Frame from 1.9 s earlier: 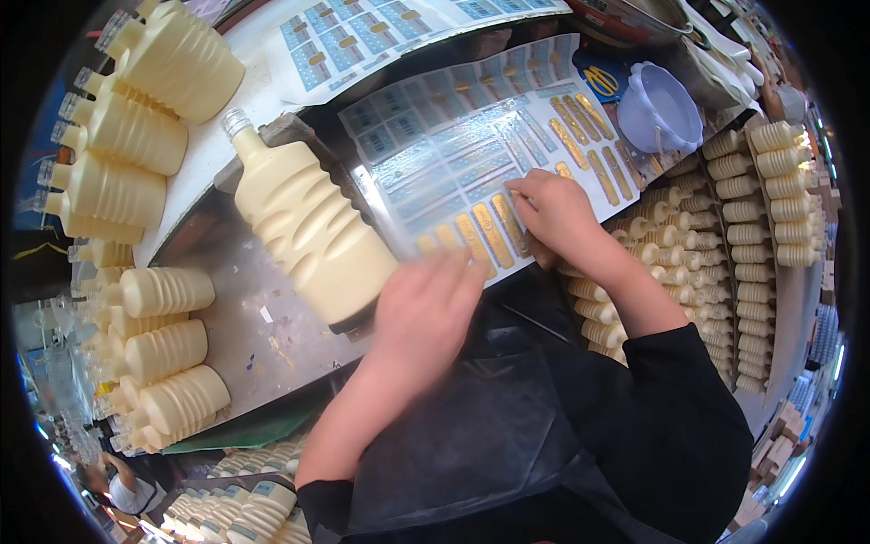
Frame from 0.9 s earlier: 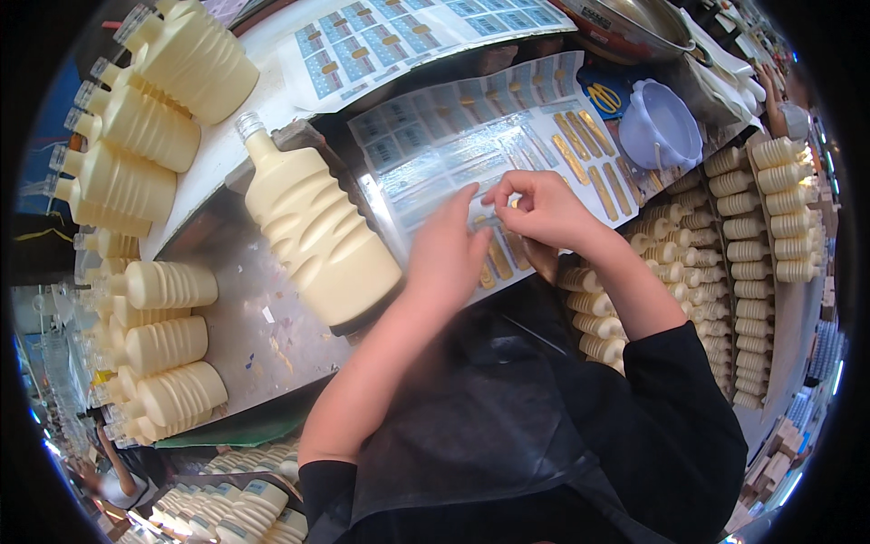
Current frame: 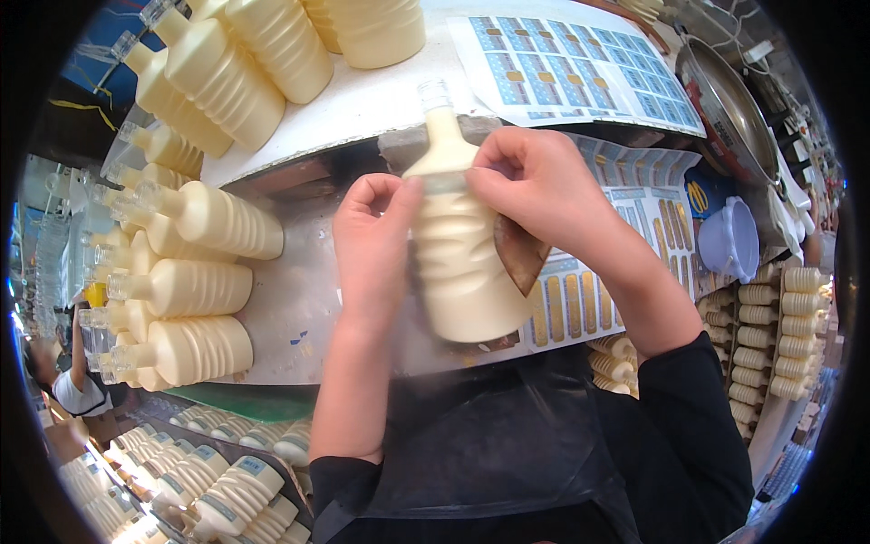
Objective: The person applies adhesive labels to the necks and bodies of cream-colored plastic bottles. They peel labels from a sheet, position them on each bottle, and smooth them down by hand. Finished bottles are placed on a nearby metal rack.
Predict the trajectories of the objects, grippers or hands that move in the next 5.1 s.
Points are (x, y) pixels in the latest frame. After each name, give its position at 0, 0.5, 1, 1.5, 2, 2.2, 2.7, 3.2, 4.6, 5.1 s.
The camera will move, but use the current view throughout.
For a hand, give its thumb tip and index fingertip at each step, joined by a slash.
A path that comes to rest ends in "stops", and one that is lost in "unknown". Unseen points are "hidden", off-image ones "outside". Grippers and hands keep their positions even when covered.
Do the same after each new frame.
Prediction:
brown flat scraper: (521, 256) (532, 253) (550, 235) (538, 241) (539, 240) (534, 243) (527, 250) (538, 239) (544, 260) (538, 240)
blue strip label: (442, 182) (456, 189) (459, 187) (454, 188) (452, 186) (451, 187) (448, 190) (444, 193) (468, 185) (457, 187)
left hand: (413, 181)/(410, 189) (422, 183)/(411, 170) (416, 186)/(407, 171) (408, 189)/(404, 174) (410, 182)/(418, 165) (408, 180)/(417, 165) (416, 181)/(415, 166) (383, 187)/(402, 170) (495, 230)/(389, 177) (398, 185)/(408, 174)
right hand: (477, 177)/(484, 176) (485, 178)/(491, 182) (493, 166)/(502, 178) (493, 167)/(501, 175) (499, 161)/(480, 163) (495, 159)/(474, 155) (482, 170)/(470, 161) (503, 164)/(476, 160) (519, 204)/(492, 179) (500, 165)/(492, 164)

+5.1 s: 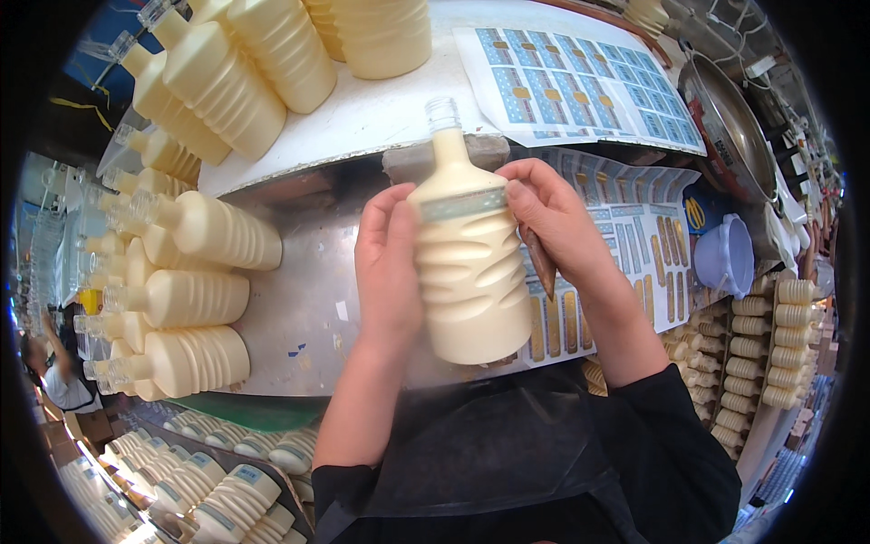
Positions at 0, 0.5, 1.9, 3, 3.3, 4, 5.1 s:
brown flat scraper: (540, 261) (536, 261) (524, 267) (460, 144) (516, 152) (454, 142) (472, 156)
left hand: (402, 203)/(412, 190) (411, 202)/(410, 191) (406, 194)/(410, 188) (424, 199)/(413, 189) (408, 201)/(413, 192) (423, 197)/(429, 185) (422, 191)/(421, 191)
right hand: (506, 185)/(497, 182) (502, 180)/(493, 181) (484, 191)/(486, 185) (477, 147)/(478, 107) (525, 148)/(533, 114) (474, 155)/(468, 102) (488, 157)/(488, 108)

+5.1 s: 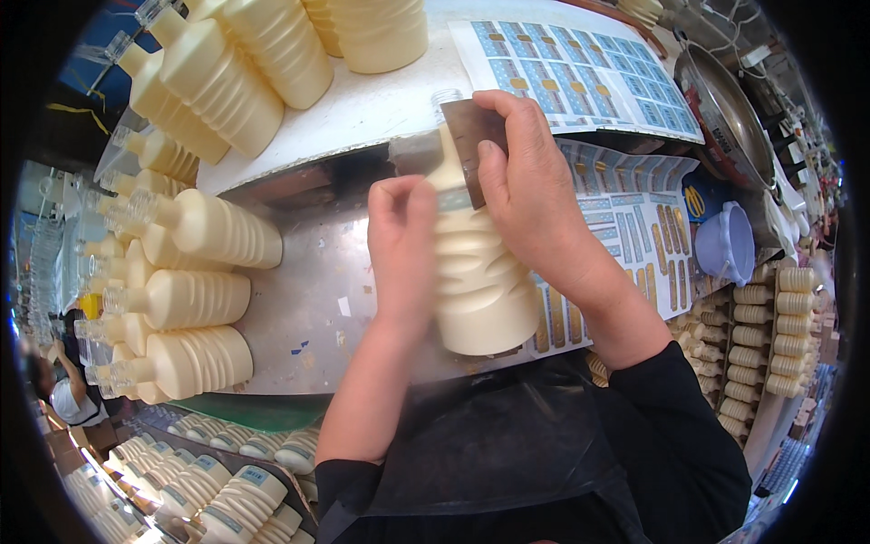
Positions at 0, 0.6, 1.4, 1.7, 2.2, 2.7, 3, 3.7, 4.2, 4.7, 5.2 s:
cream ribbed bottle: (476, 261) (478, 261) (491, 262) (491, 259) (479, 256) (471, 245) stops
brown flat scraper: (472, 146) (472, 146) (470, 139) (503, 141) (485, 138) (517, 135) (588, 185) (604, 277) (570, 318) (536, 354) (539, 357)
blue strip label: (455, 200) (459, 199) (471, 195) (480, 194) (461, 197) (453, 194) (450, 191) (460, 182) (465, 177) stops
blue barcode label: hidden hidden hidden hidden hidden hidden hidden (569, 197) (484, 312) stops
left hand: (421, 183)/(421, 183) (429, 186)/(425, 182) (437, 187)/(444, 180) (449, 188)/(436, 177) (504, 269)/(441, 190) (480, 267)/(397, 193) (471, 279)/(403, 221) (463, 311)/(415, 257) (472, 298)/(418, 250) (475, 310)/(417, 253) (477, 313)/(417, 256)
right hand: (487, 147)/(486, 98) (491, 145)/(485, 97) (483, 145)/(473, 96) (516, 145)/(513, 98) (500, 149)/(501, 101) (527, 155)/(536, 109) (596, 156)/(583, 139) (594, 224)/(585, 211) (533, 330)/(515, 322) (498, 308)/(528, 243) (499, 313)/(529, 246)

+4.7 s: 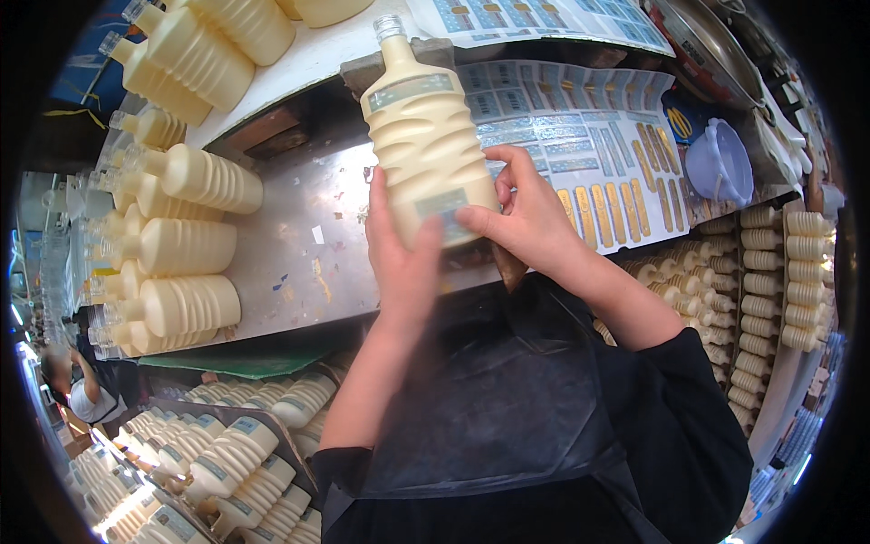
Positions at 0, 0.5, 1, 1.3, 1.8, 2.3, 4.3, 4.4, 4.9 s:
brown flat scraper: (510, 267) (512, 269) (512, 264) (512, 264) (510, 172) (457, 157) (515, 278) (518, 277) (436, 220)
left hand: (434, 217)/(376, 171) (436, 219)/(376, 173) (429, 220)/(376, 173) (435, 220)/(378, 173) (439, 218)/(378, 174) (405, 220)/(375, 176) (438, 219)/(379, 183) (440, 220)/(379, 183) (353, 212)/(378, 178)
right hand: (460, 215)/(490, 155) (461, 220)/(490, 157) (460, 212)/(489, 157) (460, 210)/(489, 156) (510, 149)/(496, 140) (471, 188)/(459, 158) (461, 219)/(489, 150) (462, 219)/(489, 151) (457, 250)/(457, 245)

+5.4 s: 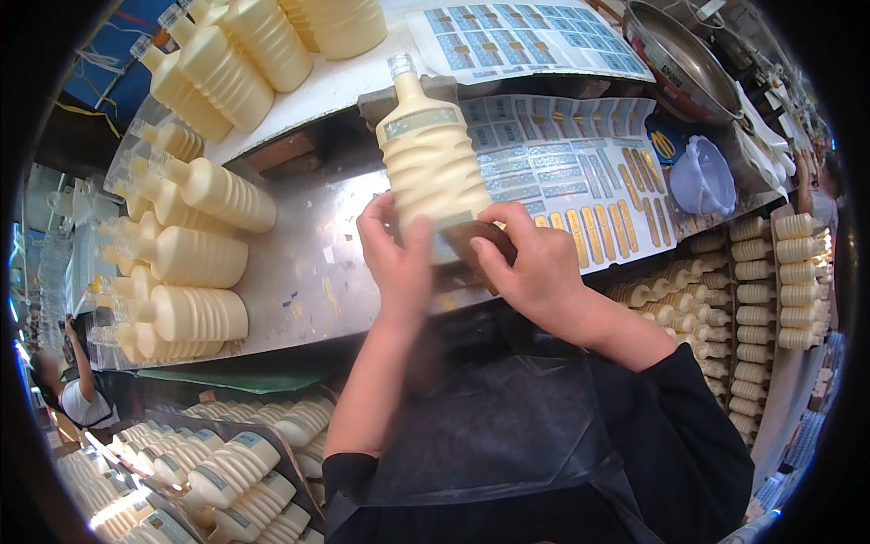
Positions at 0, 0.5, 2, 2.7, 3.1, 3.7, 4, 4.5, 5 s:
cream ribbed bottle: (435, 180) (436, 182) (284, 179) stops
cream ribbed bottle: (227, 196) (227, 196) (227, 196) (227, 247) (386, 218) (429, 187) (426, 184) (433, 182) (433, 182)
brown flat scraper: (480, 252) hidden (556, 204) (522, 225) (508, 276) (540, 253) (550, 268) (567, 294) (583, 322)
blue strip label: (420, 122) (432, 120) hidden hidden hidden (279, 169) stops
gold strip label: (576, 237) (576, 237) (576, 237) (576, 237) (576, 237) (576, 237) (576, 237) (593, 234) (630, 220)
left hand: (416, 219)/(390, 200) (401, 103)/(386, 70) (225, 127)/(191, 122) (163, 226)/(140, 219) (289, 120)/(279, 76) (437, 200)/(374, 164) (433, 198)/(374, 164) (521, 292)/(528, 281) (537, 267)/(540, 256)
right hand: (482, 240)/(490, 218) (449, 295)/(442, 281) (559, 184)/(552, 160) (521, 193)/(505, 196) (444, 242)/(422, 178) (509, 192)/(499, 172) (572, 278)/(569, 268) (553, 291)/(555, 281) (563, 268)/(549, 250)

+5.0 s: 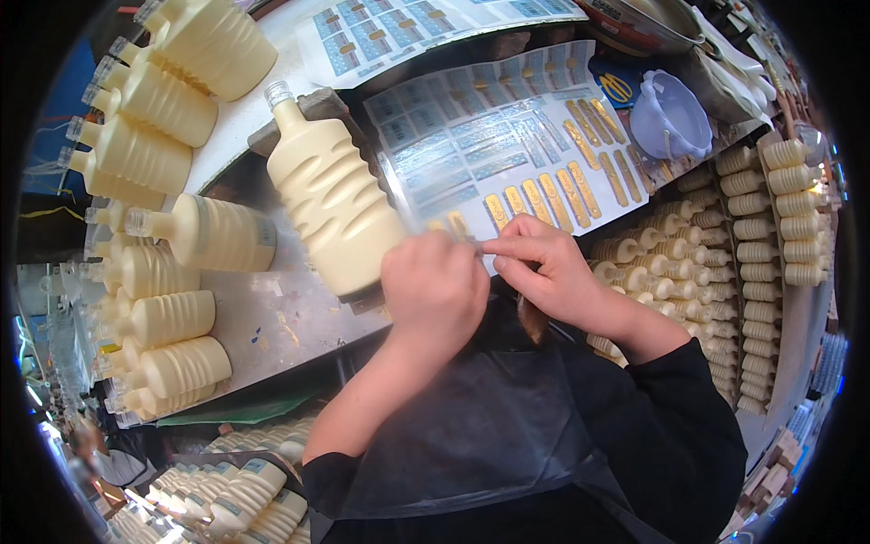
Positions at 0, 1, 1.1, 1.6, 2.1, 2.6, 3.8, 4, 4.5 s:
brown flat scraper: (531, 318) (395, 191) (394, 191) (386, 194) (396, 199) (397, 199) (396, 199) (395, 199) (399, 185)
gold strip label: (480, 248) (308, 166) (311, 166) (317, 168) (319, 166) stops
left hand: (471, 265)/(468, 254) (273, 188)/(270, 184) (266, 178)/(263, 173) (280, 169)/(282, 160) (286, 158)/(286, 153) (300, 154)/(286, 154) unknown
right hand: (500, 262)/(479, 245) (339, 131)/(354, 139) (336, 134)/(352, 139) (335, 134)/(351, 139) (330, 148)/(339, 142) (332, 147)/(338, 140) unknown

